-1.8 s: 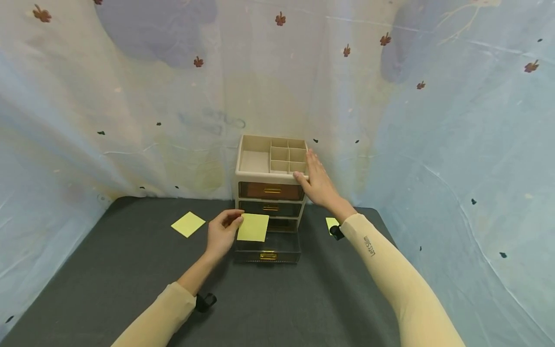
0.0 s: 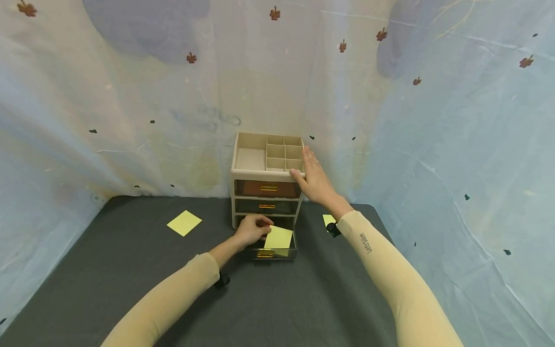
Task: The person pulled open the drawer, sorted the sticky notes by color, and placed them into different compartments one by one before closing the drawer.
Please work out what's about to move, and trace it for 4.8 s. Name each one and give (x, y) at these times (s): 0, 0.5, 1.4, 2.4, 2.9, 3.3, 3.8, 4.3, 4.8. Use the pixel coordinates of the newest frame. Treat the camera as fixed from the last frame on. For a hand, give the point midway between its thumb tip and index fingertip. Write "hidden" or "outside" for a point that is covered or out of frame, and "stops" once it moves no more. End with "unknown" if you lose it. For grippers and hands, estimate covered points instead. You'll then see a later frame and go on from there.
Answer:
left hand: (268, 228) (269, 235) (268, 239) (270, 232) (266, 223) (256, 216) (237, 212) (212, 213) (189, 210)

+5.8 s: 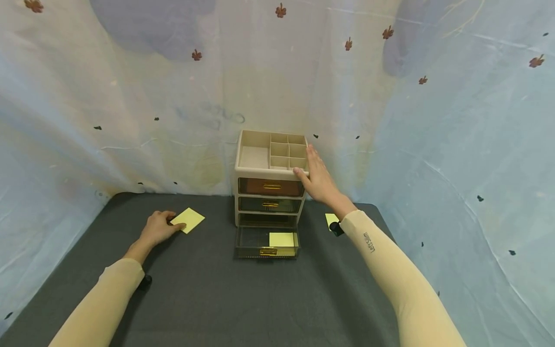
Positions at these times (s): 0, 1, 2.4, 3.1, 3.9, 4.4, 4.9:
yellow sticky note: (188, 220) (189, 218) (198, 212) (210, 212) (235, 216) (251, 222) (257, 233)
left hand: (175, 220) (175, 220) (182, 207) (194, 204) (220, 208) (237, 214) (248, 224)

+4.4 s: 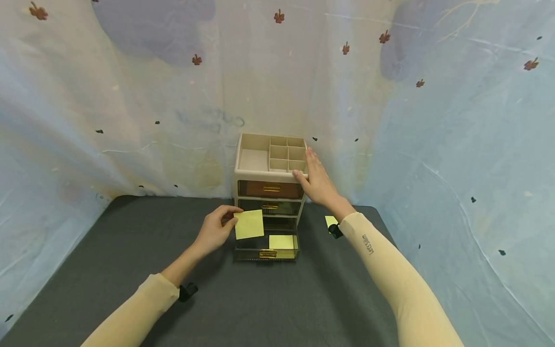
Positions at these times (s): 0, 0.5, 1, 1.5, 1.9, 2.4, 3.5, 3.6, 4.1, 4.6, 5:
yellow sticky note: (250, 224) (257, 235) (259, 242) stops
left hand: (236, 216) (248, 226) (251, 234) (251, 237) (253, 239) (252, 237) (253, 243) (253, 243) (255, 240) (258, 223) (252, 195)

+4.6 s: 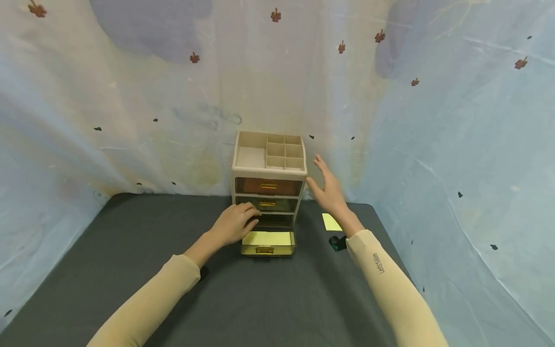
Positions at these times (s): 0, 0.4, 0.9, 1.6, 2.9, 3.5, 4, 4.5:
left hand: (255, 220) (249, 191) (237, 161) (241, 158) unknown
right hand: (307, 167) (328, 183) (342, 202) (334, 214) (336, 219) stops

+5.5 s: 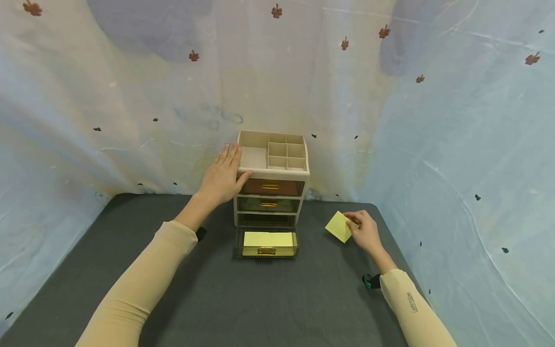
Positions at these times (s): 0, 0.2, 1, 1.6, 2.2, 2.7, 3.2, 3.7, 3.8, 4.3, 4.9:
yellow sticky note: (340, 227) (338, 225) (319, 219) (298, 223) (284, 227) (276, 234) (272, 240) stops
right hand: (343, 218) (341, 217) (321, 212) (299, 215) (284, 219) (275, 225) (268, 232) (264, 235) (264, 235) stops

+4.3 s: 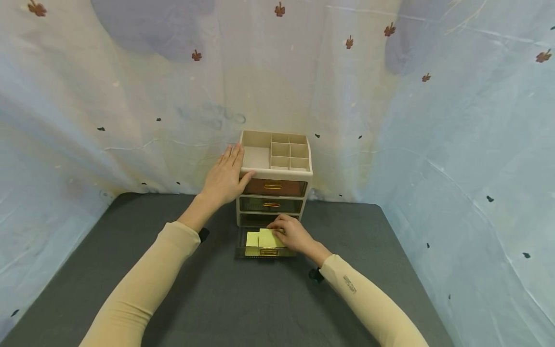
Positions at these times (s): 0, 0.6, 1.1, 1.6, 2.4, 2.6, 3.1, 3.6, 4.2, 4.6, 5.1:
right hand: (266, 231) (264, 231) (264, 233) (266, 230) (272, 232) (271, 241) (265, 261) (266, 260) (268, 254) stops

